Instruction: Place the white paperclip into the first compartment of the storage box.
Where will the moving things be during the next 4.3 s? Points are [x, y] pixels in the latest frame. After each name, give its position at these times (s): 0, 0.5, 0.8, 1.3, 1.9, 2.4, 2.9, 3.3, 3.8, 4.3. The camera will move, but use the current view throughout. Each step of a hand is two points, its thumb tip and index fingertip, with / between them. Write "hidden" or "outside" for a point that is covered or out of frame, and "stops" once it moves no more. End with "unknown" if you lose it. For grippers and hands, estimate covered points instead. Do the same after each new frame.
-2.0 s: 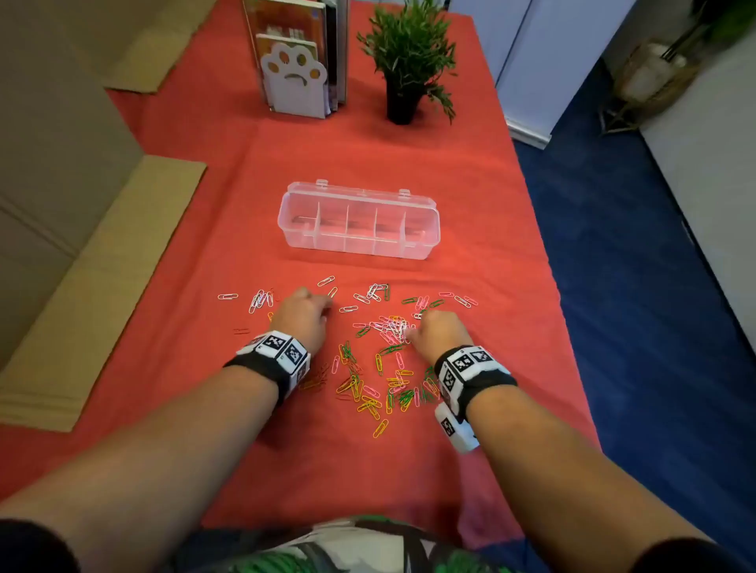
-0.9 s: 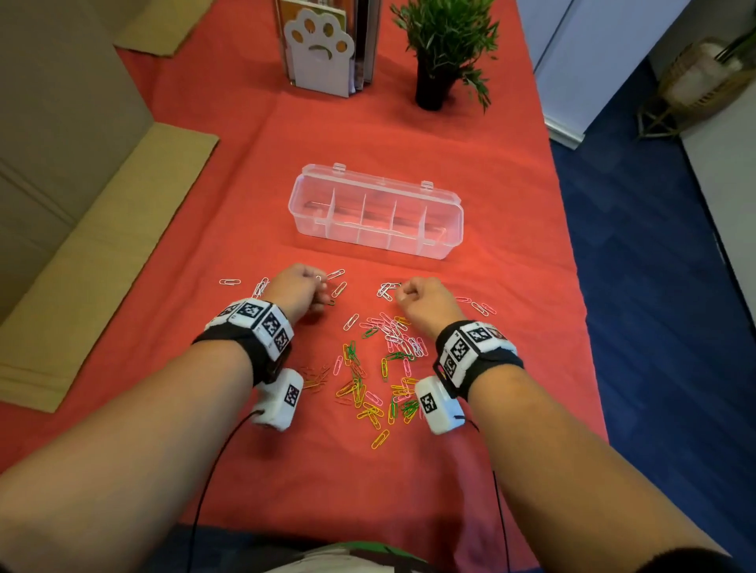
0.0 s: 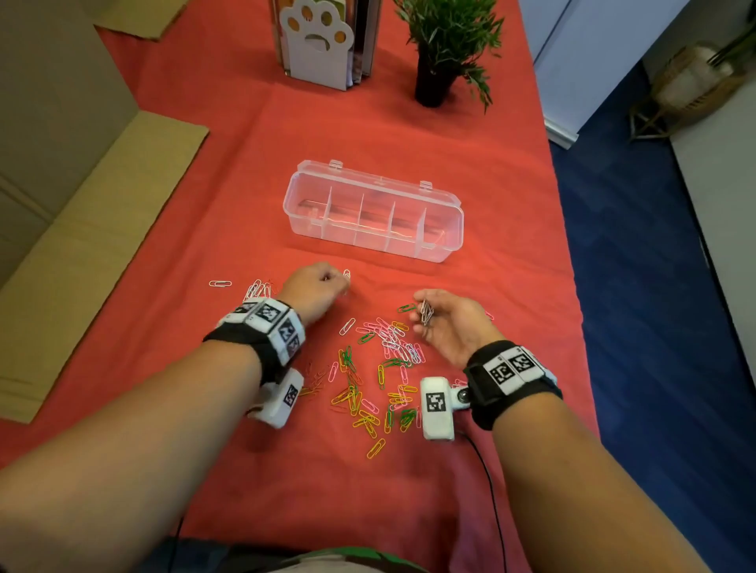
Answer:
bunch of white paperclips: [425, 313] [435, 329] [441, 338] hidden hidden hidden [460, 360] hidden hidden hidden
left hand: [344, 278]/[344, 289] [344, 302]/[344, 321] [354, 324]/[347, 317] [330, 325]/[339, 323] [343, 325]/[353, 311] [378, 344]/[385, 336] [398, 347]/[401, 343] [402, 338]/[402, 336] [419, 324]/[418, 341] [398, 337]/[412, 349]
right hand: [425, 299]/[416, 297] [408, 354]/[415, 353] [428, 339]/[428, 337] [404, 330]/[403, 333] [430, 347]/[424, 342] [414, 345]/[410, 341] [459, 346]/[454, 344] [443, 354]/[443, 357] [451, 346]/[447, 351] [451, 343]/[462, 348]

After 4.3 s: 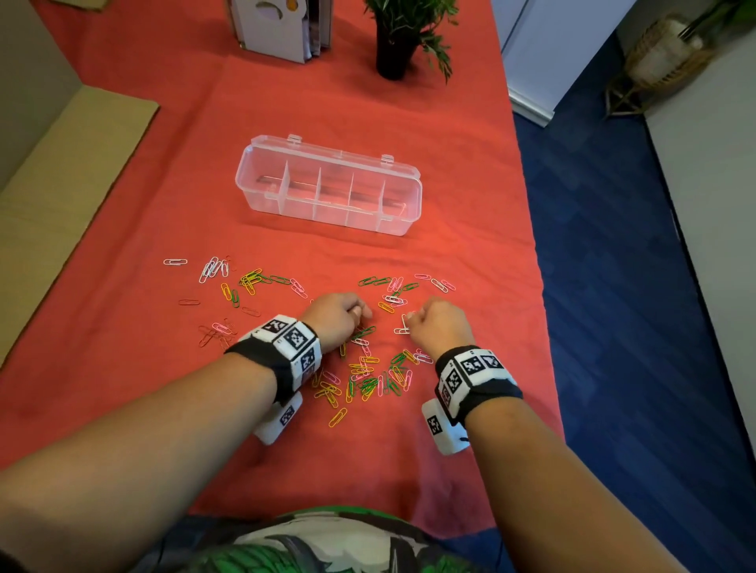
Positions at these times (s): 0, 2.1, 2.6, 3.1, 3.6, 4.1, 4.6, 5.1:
bunch of white paperclips: hidden [354, 263] [339, 236] hidden hidden hidden hidden hidden
bunch of white paperclips: [214, 269] hidden hidden hidden [214, 264] [194, 256] hidden hidden
left hand: [357, 308]/[372, 320] [247, 152]/[252, 136] [250, 205]/[255, 201] [204, 226]/[214, 211] [217, 264]/[208, 256] [195, 267]/[202, 257] [178, 246]/[191, 261] [180, 258]/[184, 269]
right hand: [411, 313]/[422, 318] [353, 275]/[342, 252] [349, 242]/[324, 223] [265, 204]/[252, 171] [362, 276]/[352, 281] [351, 297]/[340, 295] [329, 287]/[325, 288] [402, 293]/[401, 301]

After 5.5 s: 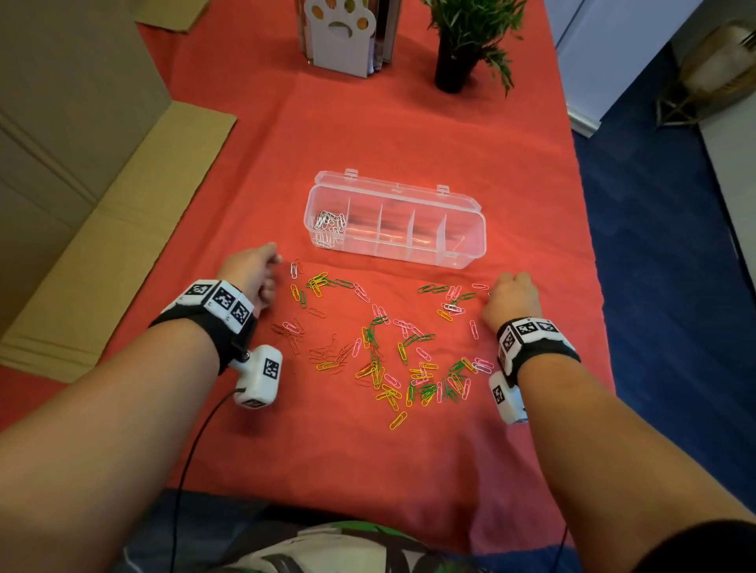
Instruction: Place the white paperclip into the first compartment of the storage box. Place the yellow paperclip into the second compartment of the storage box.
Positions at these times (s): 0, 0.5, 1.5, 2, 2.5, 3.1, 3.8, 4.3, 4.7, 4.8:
bunch of white paperclips: hidden hidden [324, 303] hidden hidden [378, 308] hidden hidden hidden hidden
bunch of white paperclips: hidden [481, 304] [490, 302] [495, 324] [500, 346] [502, 330] hidden hidden hidden hidden
left hand: [273, 244]/[278, 261] [294, 263]/[286, 267] [333, 283]/[344, 286] [458, 387]/[460, 376] [410, 324]/[411, 327] [371, 303]/[395, 293] [292, 222]/[300, 212] [262, 312]/[272, 306] [322, 338]/[327, 332] [337, 345]/[342, 337]
right hand: [491, 301]/[503, 289] [483, 300]/[477, 299] [474, 308]/[479, 302] [491, 376]/[482, 363] [492, 349]/[485, 349] [483, 331]/[487, 330] [409, 241]/[394, 231] [339, 205]/[320, 181] [401, 307]/[394, 310] [419, 328]/[412, 332]

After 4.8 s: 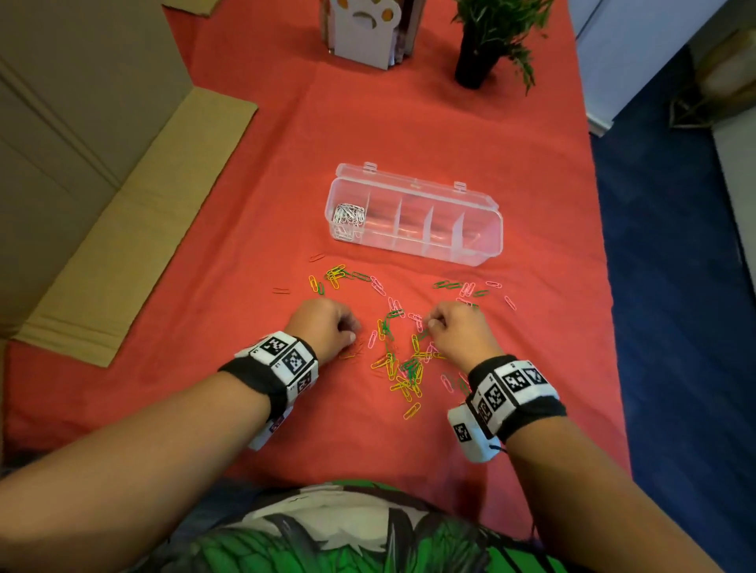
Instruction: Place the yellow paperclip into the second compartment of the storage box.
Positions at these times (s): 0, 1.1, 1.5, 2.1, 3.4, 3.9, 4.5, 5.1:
bunch of yellow paperclips: hidden hidden hidden [382, 321] [348, 316] hidden hidden hidden
left hand: [354, 336]/[358, 329] [375, 327]/[381, 319] [390, 344]/[380, 345] [386, 328]/[390, 315] [357, 294]/[362, 296] [358, 312]/[354, 314] [314, 295]/[315, 294] [312, 289]/[309, 293]
right hand: [434, 323]/[427, 326] [462, 339]/[458, 338] [437, 345]/[437, 340] [458, 330]/[463, 326] [443, 316]/[437, 322] [437, 313]/[438, 313] [443, 302]/[456, 292] [373, 276]/[372, 273]

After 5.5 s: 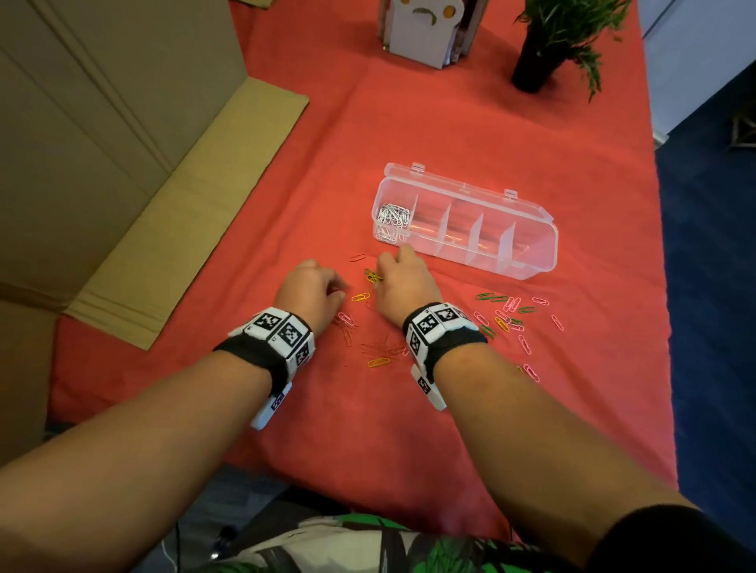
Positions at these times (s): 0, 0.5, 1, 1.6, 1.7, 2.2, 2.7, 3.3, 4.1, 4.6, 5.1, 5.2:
bunch of yellow paperclips: hidden hidden hidden hidden hidden hidden hidden [440, 321] [429, 325] [422, 328] [420, 215] [419, 211]
bunch of yellow paperclips: hidden [430, 288] hidden hidden hidden [527, 389] [523, 386] [518, 381] [501, 359] [524, 344] [507, 322] [512, 313]
left hand: [340, 292]/[344, 284] [362, 298]/[359, 297] [399, 317]/[396, 333] [382, 360]/[387, 356] [388, 351]/[391, 339] [403, 330]/[412, 327] [464, 371]/[462, 362] [454, 340]/[460, 328] [451, 346]/[447, 340] [452, 315]/[463, 322] [458, 199]/[451, 192] [452, 196]/[446, 187]
right hand: [378, 285]/[385, 271] [431, 299]/[427, 288] [488, 345]/[488, 346] [489, 379]/[480, 374] [498, 374]/[493, 374] [511, 361]/[507, 364] [496, 391]/[487, 375] [509, 358]/[508, 360] [503, 361]/[512, 362] [525, 328]/[524, 335] [499, 303]/[493, 294] [505, 293]/[498, 283]

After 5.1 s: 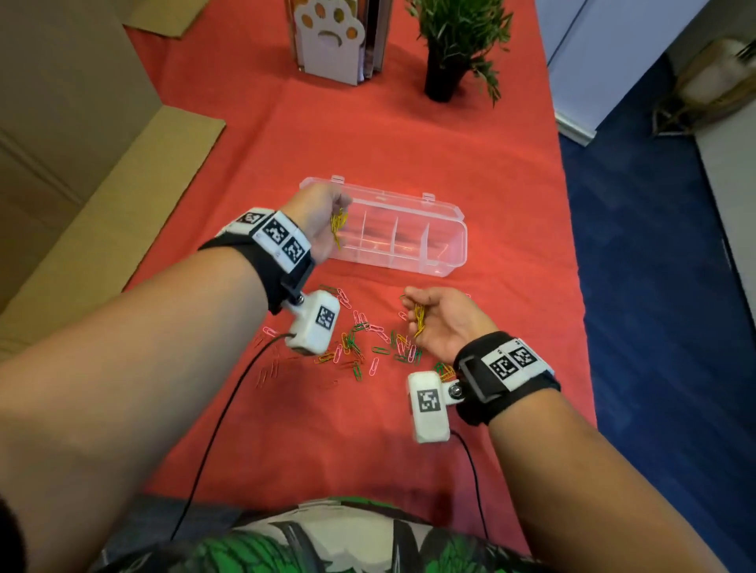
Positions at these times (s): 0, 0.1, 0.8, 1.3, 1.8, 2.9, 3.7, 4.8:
left hand: [352, 206]/[346, 201] [349, 204]/[345, 196] [323, 353]/[327, 343] [313, 354]/[315, 356] [300, 336]/[306, 329] [358, 355]/[357, 355] [378, 323]/[388, 323] [377, 320]/[382, 327]
right hand: [411, 301]/[403, 293] [415, 291]/[406, 282] [351, 227]/[328, 221] [352, 347]/[353, 336] [359, 346]/[354, 332] [434, 325]/[432, 314] [461, 360]/[462, 356] [447, 363]/[448, 367]

